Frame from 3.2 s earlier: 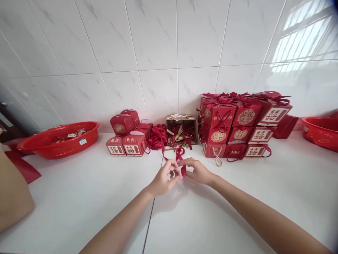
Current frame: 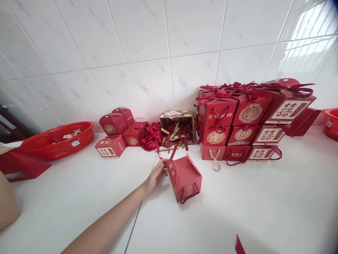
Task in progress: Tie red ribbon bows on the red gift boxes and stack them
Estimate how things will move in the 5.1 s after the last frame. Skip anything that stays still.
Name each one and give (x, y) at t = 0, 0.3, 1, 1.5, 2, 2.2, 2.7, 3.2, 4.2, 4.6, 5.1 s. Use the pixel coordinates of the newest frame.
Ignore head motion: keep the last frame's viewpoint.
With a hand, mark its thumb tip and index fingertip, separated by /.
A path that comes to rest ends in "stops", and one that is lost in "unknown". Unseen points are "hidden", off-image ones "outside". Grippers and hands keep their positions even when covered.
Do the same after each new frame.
red satin ribbon: hidden hidden hidden (243, 198) (230, 209) (229, 209) (228, 206) (227, 207) (209, 187) (209, 185) (209, 182)
left hand: (164, 162)/(172, 163) (164, 162)/(172, 164) (172, 162)/(176, 156) (177, 174)/(188, 166) (174, 170)/(189, 161) (174, 171)/(189, 161) (174, 172)/(190, 162) (174, 171)/(189, 161) (175, 155)/(175, 147) (174, 159)/(174, 152) (174, 161)/(177, 153)

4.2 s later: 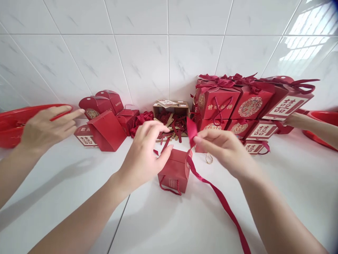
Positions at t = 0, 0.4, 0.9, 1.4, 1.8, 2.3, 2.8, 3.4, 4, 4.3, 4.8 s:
small red gift box with red cord handle: (175, 171) (174, 170) (181, 173) (182, 174) (182, 174) (182, 174) (182, 174) (185, 179) (186, 179) (190, 186) (193, 200)
red satin ribbon: (207, 182) (206, 179) (204, 176) (205, 177) (205, 177) (205, 178) (204, 178) (206, 183) (204, 171) (209, 192) (207, 185)
left hand: (170, 146)/(170, 137) (168, 151)/(168, 144) (168, 153)/(172, 145) (168, 153)/(171, 144) (169, 153)/(172, 144) (170, 152)/(172, 144) (170, 154)/(172, 144) (176, 152)/(173, 156) (160, 155)/(159, 150) (185, 160)/(177, 168) (176, 174)/(164, 182)

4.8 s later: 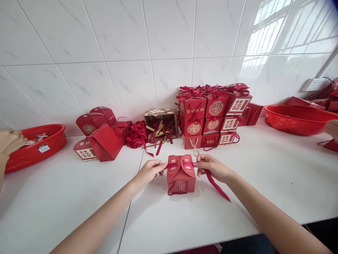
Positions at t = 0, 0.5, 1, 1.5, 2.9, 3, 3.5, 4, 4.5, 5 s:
red satin ribbon: (190, 165) (183, 164) (185, 161) (186, 159) (193, 135) (195, 134) (183, 122) (175, 139) (179, 152) (179, 163)
left hand: (169, 163)/(160, 172) (165, 162)/(152, 169) (158, 171)/(156, 173) (153, 157)/(154, 155) (166, 110)/(170, 113) (166, 111)/(170, 114) (182, 123)/(181, 133) (169, 136)/(172, 129) (140, 150)/(142, 144) (155, 163)/(157, 158)
right hand: (194, 163)/(203, 165) (197, 157)/(210, 165) (209, 159)/(211, 169) (211, 155)/(207, 156) (202, 107)/(192, 109) (203, 106)/(193, 108) (184, 124)/(179, 125) (188, 135)/(179, 138) (218, 141)/(213, 140) (212, 160)/(210, 152)

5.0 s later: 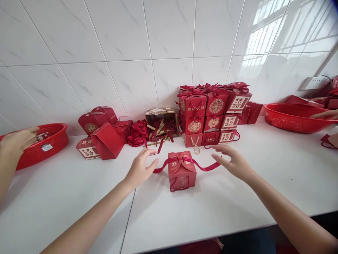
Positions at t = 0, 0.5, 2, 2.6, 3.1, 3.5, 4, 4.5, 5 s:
small red gift box with red cord handle: (182, 171) (182, 172) (187, 182) (189, 182) (188, 181) (186, 179) (184, 178) (185, 178) (196, 151)
red satin ribbon: (181, 159) (180, 159) (186, 165) (185, 164) (185, 167) (185, 167) (183, 166) (182, 167) (195, 140)
left hand: (157, 160)/(158, 155) (174, 161)/(171, 154) (179, 166)/(188, 171) (178, 167)/(189, 162) (182, 167)/(187, 171) (173, 167)/(174, 172) (170, 160)/(166, 166) (172, 161)/(171, 167) (173, 174)/(170, 161)
right hand: (213, 156)/(211, 149) (185, 169)/(178, 148) (184, 164)/(187, 171) (188, 165)/(189, 168) (190, 173)/(192, 172) (197, 164)/(198, 166) (199, 167)/(202, 171) (187, 187)/(185, 169) (198, 155)/(193, 144)

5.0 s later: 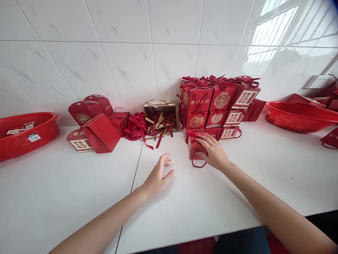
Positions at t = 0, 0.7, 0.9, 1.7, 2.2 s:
plain red angular gift box: (101, 133) (104, 132) (124, 142) (271, 139) (271, 120)
red gift box with cream label: (79, 140) (79, 140) (79, 140) (79, 140) (94, 138)
left hand: (173, 171)/(170, 157) (105, 134)/(95, 137) (124, 151)/(116, 151) (178, 212)/(185, 183) (118, 137)/(93, 131)
right hand: (199, 151)/(194, 140) (204, 164)/(204, 147) (214, 175)/(215, 156) (258, 171)/(282, 160) (256, 177)/(257, 170)

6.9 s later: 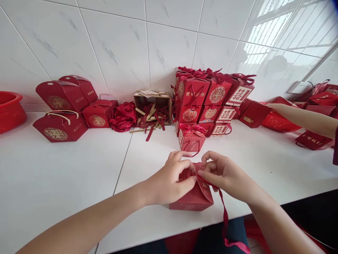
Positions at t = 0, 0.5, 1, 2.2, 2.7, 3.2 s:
red gift box with cream label: (191, 190) (192, 187) (188, 182) (186, 185) stops
red satin ribbon: (222, 201) (205, 175) (224, 198) (202, 193) (199, 192) (200, 191)
left hand: (195, 178)/(198, 179) (188, 160)/(187, 162) (179, 167)/(170, 168) (171, 157)/(167, 156) (176, 161)/(173, 155) (175, 154)/(173, 159)
right hand: (197, 171)/(204, 171) (210, 164)/(205, 166) (237, 155)/(230, 169) (192, 164)/(192, 177) (187, 161)/(185, 171) (190, 160)/(187, 166)

